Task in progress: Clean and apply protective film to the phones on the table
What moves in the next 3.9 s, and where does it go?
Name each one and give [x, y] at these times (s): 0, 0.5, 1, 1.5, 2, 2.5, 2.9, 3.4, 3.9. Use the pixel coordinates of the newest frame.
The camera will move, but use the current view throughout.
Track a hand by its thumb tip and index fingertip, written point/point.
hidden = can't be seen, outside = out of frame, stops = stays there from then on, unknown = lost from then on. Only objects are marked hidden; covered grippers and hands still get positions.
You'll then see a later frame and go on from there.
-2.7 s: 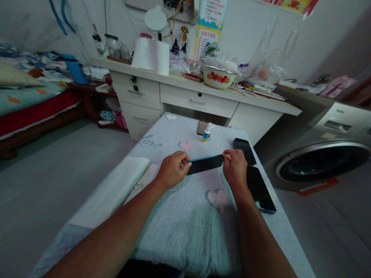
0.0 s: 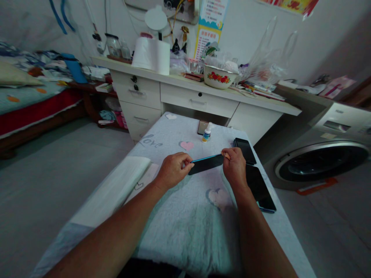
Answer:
blue-edged smartphone: [206, 164] [207, 164] [207, 163] [206, 163] [206, 163] [206, 163] [206, 162] [211, 157] [212, 155]
small orange-handled cleaning tool: [226, 155] [230, 154] [228, 157] [227, 160] [232, 156] [227, 160] [228, 160] [236, 154] [245, 151]

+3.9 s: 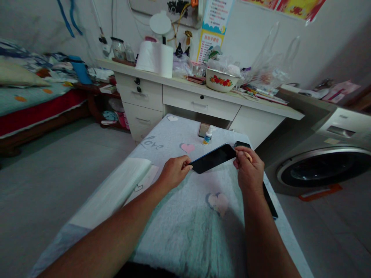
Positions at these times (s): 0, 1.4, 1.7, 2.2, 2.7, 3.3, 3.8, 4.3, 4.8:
blue-edged smartphone: [213, 158] [212, 157] [215, 160] [213, 161] [200, 164] [210, 166] [205, 166] stops
small orange-handled cleaning tool: [247, 155] [236, 157] [238, 157] [231, 161] [208, 168] [200, 169] [206, 167] [203, 168] hidden
left hand: [191, 168]/[190, 169] [194, 173]/[192, 174] [197, 175]/[196, 176] [199, 166]/[198, 149] [196, 166]/[197, 166] [193, 168]/[194, 169] [192, 168]/[193, 168] stops
right hand: [239, 152]/[236, 150] [227, 154]/[230, 154] [228, 155]/[230, 153] [224, 158]/[220, 156] [204, 166]/[200, 161] [199, 166]/[193, 164] [206, 164]/[200, 162] [203, 165]/[196, 163] [199, 164]/[198, 165]

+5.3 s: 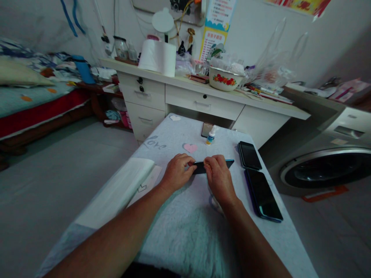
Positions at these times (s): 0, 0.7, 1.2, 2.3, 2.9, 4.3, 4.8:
blue-edged smartphone: [209, 166] [217, 165] [217, 164] [205, 166] [214, 166] [207, 165] [207, 163]
left hand: [194, 167]/[196, 166] [195, 167]/[196, 166] [195, 167]/[195, 167] [191, 166]/[192, 166] [192, 167]/[193, 168] [188, 164]/[187, 166] [188, 163]/[188, 164]
right hand: [208, 165]/[203, 163] [201, 166]/[195, 166] [203, 165]/[197, 165] [216, 160]/[211, 160] [201, 166]/[193, 165] [228, 161]/[225, 161] [228, 164]/[224, 163]

